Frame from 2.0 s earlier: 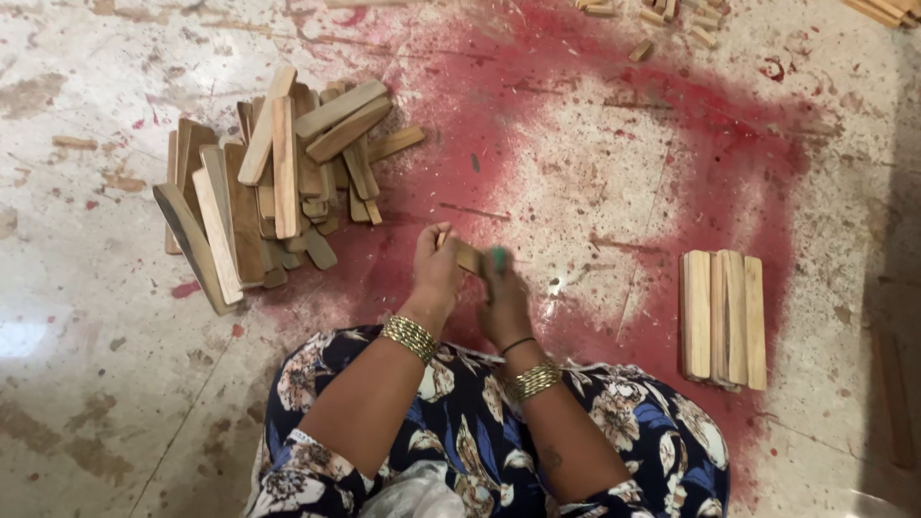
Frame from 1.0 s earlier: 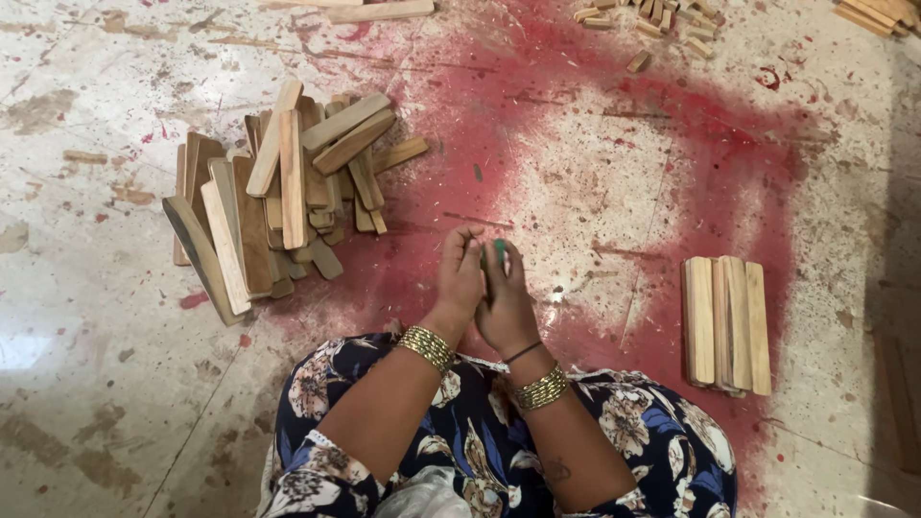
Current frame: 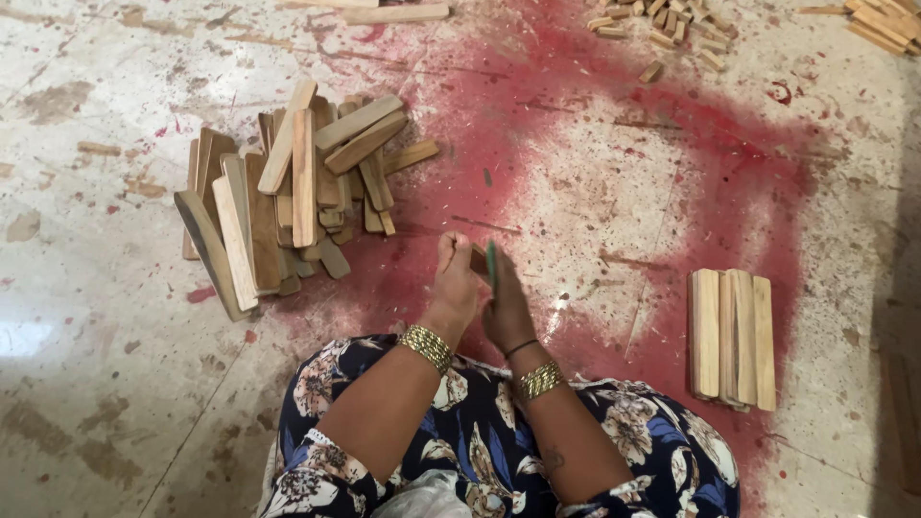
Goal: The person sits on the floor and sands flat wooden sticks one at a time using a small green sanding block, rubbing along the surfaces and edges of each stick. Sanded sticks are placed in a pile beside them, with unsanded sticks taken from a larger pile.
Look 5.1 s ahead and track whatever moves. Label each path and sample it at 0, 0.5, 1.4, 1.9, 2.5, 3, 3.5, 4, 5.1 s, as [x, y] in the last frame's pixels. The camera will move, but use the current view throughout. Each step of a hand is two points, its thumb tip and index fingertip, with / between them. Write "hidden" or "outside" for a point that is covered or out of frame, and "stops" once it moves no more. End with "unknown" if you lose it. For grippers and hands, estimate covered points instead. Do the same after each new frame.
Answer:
flat brown wooden stick: [479, 262] [487, 270] [494, 273] [495, 274] [528, 301] [497, 282] [515, 297] [495, 277] [484, 282]
small green sanding block: [492, 262] [501, 252] hidden hidden [494, 279] [547, 302] [483, 276] [478, 276] [488, 278]
left hand: [465, 241]/[466, 243] [479, 244]/[483, 249] [465, 238]/[473, 240] [475, 248]/[479, 244] [477, 267]/[480, 256] [463, 248]/[456, 233] [478, 252]/[479, 234] [468, 243]/[469, 239] [458, 242]/[473, 236]
right hand: [500, 292]/[497, 244] [499, 296]/[502, 247] [498, 309]/[522, 268] [504, 307]/[519, 268] [474, 312]/[488, 266] [528, 318]/[541, 283] [473, 310]/[485, 267] [495, 310]/[480, 263] [484, 304]/[484, 260]

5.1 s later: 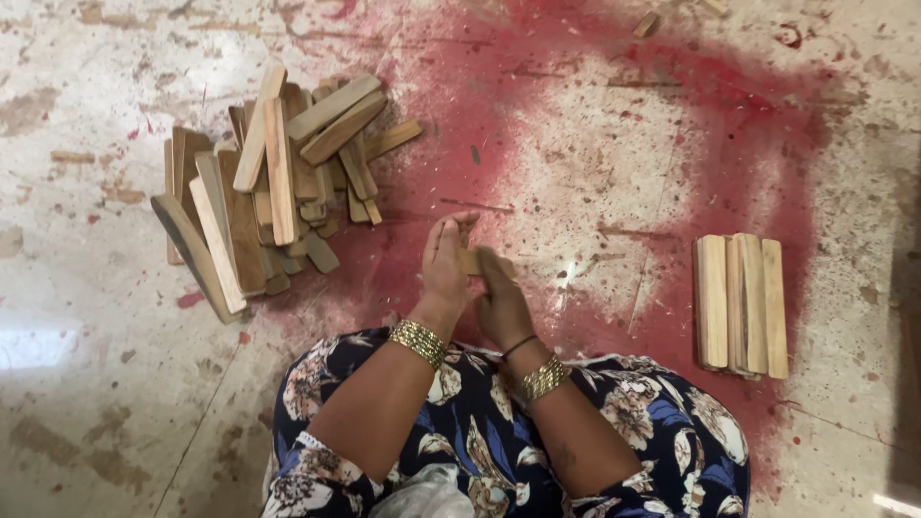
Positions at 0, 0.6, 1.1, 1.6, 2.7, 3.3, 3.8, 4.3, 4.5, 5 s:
flat brown wooden stick: [481, 263] [484, 264] [481, 263] [477, 262] [482, 266] [479, 262] [471, 260] [453, 249] [456, 255] [460, 254]
small green sanding block: [485, 259] [460, 250] [462, 251] [466, 256] [456, 246] [451, 250] [446, 251] [467, 245] [470, 246] [477, 249]
left hand: [451, 224]/[466, 217] [446, 222]/[460, 216] [451, 222]/[462, 216] [446, 220]/[463, 209] [447, 226]/[468, 212] [434, 226]/[450, 210] [418, 220]/[430, 215] [434, 227]/[435, 215] [435, 225]/[427, 207] [433, 229]/[422, 230]
right hand: [483, 285]/[480, 241] [473, 288]/[475, 239] [476, 286]/[468, 240] [482, 291]/[465, 248] [477, 283]/[463, 236] [476, 284]/[461, 244] [466, 289]/[453, 244] [470, 282]/[471, 237] [477, 289]/[482, 245] [477, 281]/[481, 241]

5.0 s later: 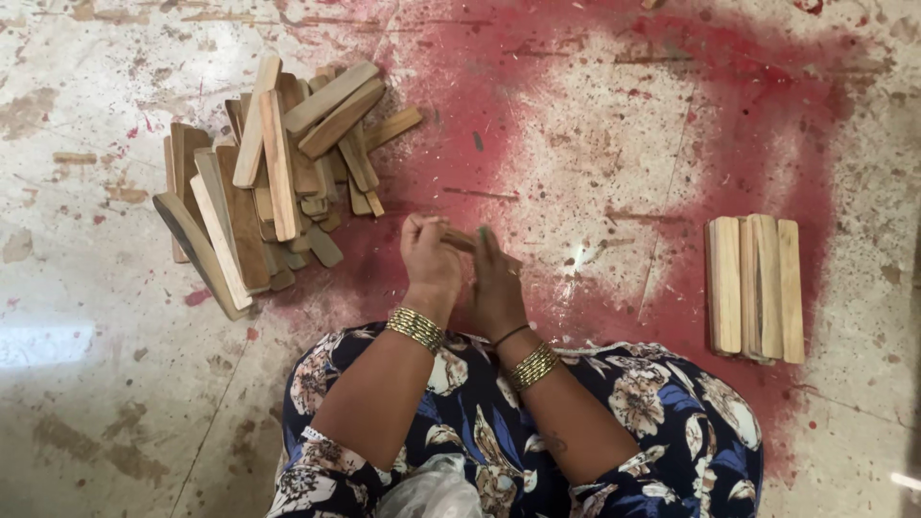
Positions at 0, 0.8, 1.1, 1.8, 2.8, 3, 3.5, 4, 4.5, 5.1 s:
flat brown wooden stick: [465, 243] [465, 237] [462, 236] [482, 244] [497, 257] [501, 247] [495, 245] [494, 245] [457, 243] [472, 228]
small green sanding block: [482, 237] [504, 251] [498, 250] hidden hidden hidden hidden hidden hidden [535, 241]
left hand: [437, 218]/[426, 219] [437, 212]/[426, 212] [438, 212]/[427, 211] [459, 217]/[449, 202] [492, 224]/[500, 226] [486, 220]/[493, 225] [480, 217]/[481, 213] [493, 229]/[492, 229] [435, 219]/[433, 219] [450, 205]/[430, 191]
right hand: [484, 270]/[486, 229] [487, 274]/[488, 235] [491, 272]/[488, 228] [489, 286]/[506, 233] [481, 265]/[500, 222] [487, 275]/[497, 234] [473, 269]/[479, 242] [474, 256]/[496, 222] [467, 269]/[481, 225] [520, 243]/[540, 214]

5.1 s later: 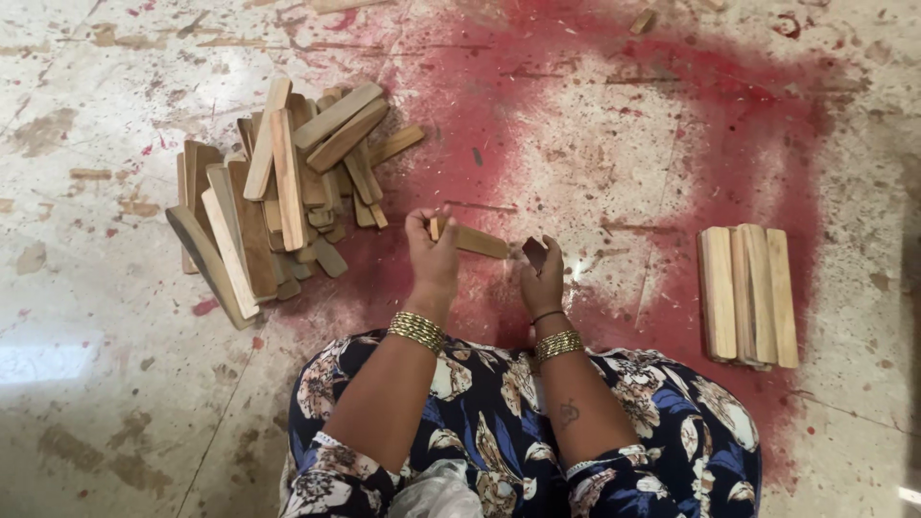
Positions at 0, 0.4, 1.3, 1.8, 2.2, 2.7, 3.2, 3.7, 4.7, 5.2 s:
flat brown wooden stick: [472, 240] [492, 240] [474, 234] [476, 234] [473, 236] [477, 243] [478, 240] [483, 241] [484, 244] [473, 252]
small green sanding block: [534, 253] [532, 242] [482, 225] [472, 227] [468, 229] [489, 234] [486, 233] [487, 230] [503, 247] [511, 254]
left hand: [451, 218]/[431, 205] [465, 238]/[460, 224] [476, 239]/[472, 236] [465, 236]/[459, 224] [466, 243]/[463, 228] [466, 243]/[461, 231] [470, 240]/[466, 228] [477, 242]/[472, 236] [444, 222]/[449, 226] [434, 227]/[422, 223]
right hand: [519, 256]/[538, 227] [527, 267]/[538, 223] [500, 273]/[499, 221] [498, 260]/[490, 214] [490, 259]/[481, 219] [498, 266]/[496, 223] [498, 265]/[497, 218] [504, 266]/[497, 220] [507, 277]/[509, 242] [493, 291]/[500, 254]

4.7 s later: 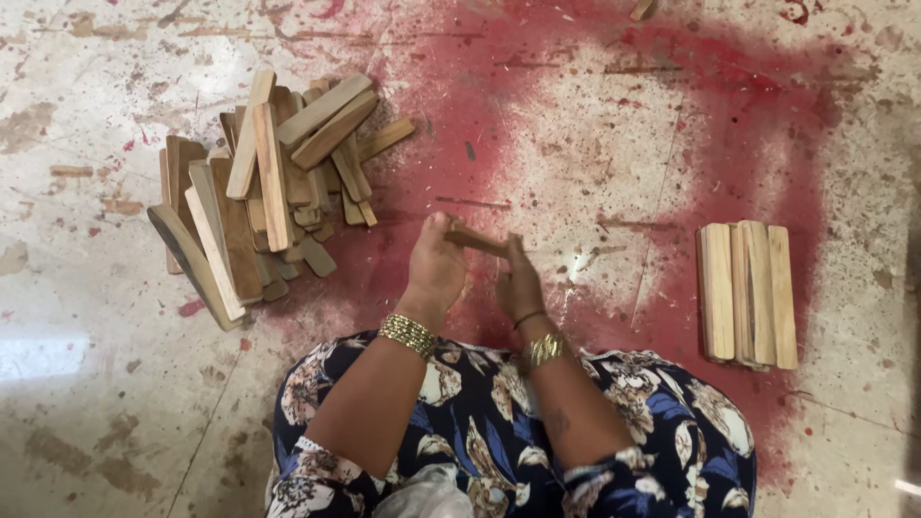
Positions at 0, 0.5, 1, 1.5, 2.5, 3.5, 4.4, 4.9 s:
small green sanding block: [499, 242] [507, 250] [516, 252] [505, 247] [480, 235] [451, 240] [462, 235] [458, 240]
left hand: [438, 218]/[442, 222] [427, 222]/[415, 219] [433, 227]/[425, 222] [406, 217]/[414, 217] [426, 222]/[437, 201] [431, 220]/[433, 214] [444, 225]/[453, 212] [427, 220]/[446, 207]
right hand: [503, 273]/[505, 237] [488, 287]/[495, 249] [494, 266]/[479, 261] [494, 253]/[490, 244] [486, 264]/[474, 218] [474, 270]/[460, 228] [465, 266]/[460, 226] [472, 274]/[466, 226]

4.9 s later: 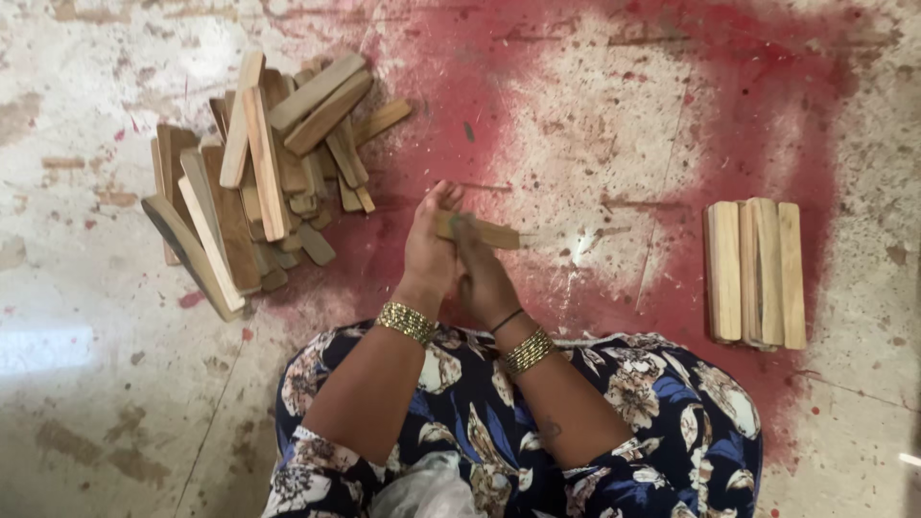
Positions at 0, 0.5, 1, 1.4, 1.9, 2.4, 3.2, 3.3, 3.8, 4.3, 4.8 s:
small green sanding block: [459, 224] [485, 228] [500, 233] [455, 208] [461, 214] [451, 225] [457, 232] [439, 232] [456, 233] [474, 230] [505, 243]
left hand: [427, 204]/[446, 190] [419, 198]/[438, 178] [424, 196]/[453, 181] [437, 204]/[459, 182] [433, 205]/[452, 185] [423, 204]/[444, 185] [418, 202]/[415, 185] [415, 205]/[411, 190] [428, 206]/[428, 193] [440, 204]/[448, 183] [448, 206]/[451, 180]
right hand: [473, 259]/[466, 210] [480, 240]/[477, 200] [484, 252]/[475, 221] [464, 257]/[462, 202] [463, 258]/[466, 208] [471, 255]/[470, 212] [475, 269]/[458, 219] [475, 269]/[457, 218] [476, 269]/[466, 218] [489, 261]/[479, 211] [493, 252]/[491, 221]

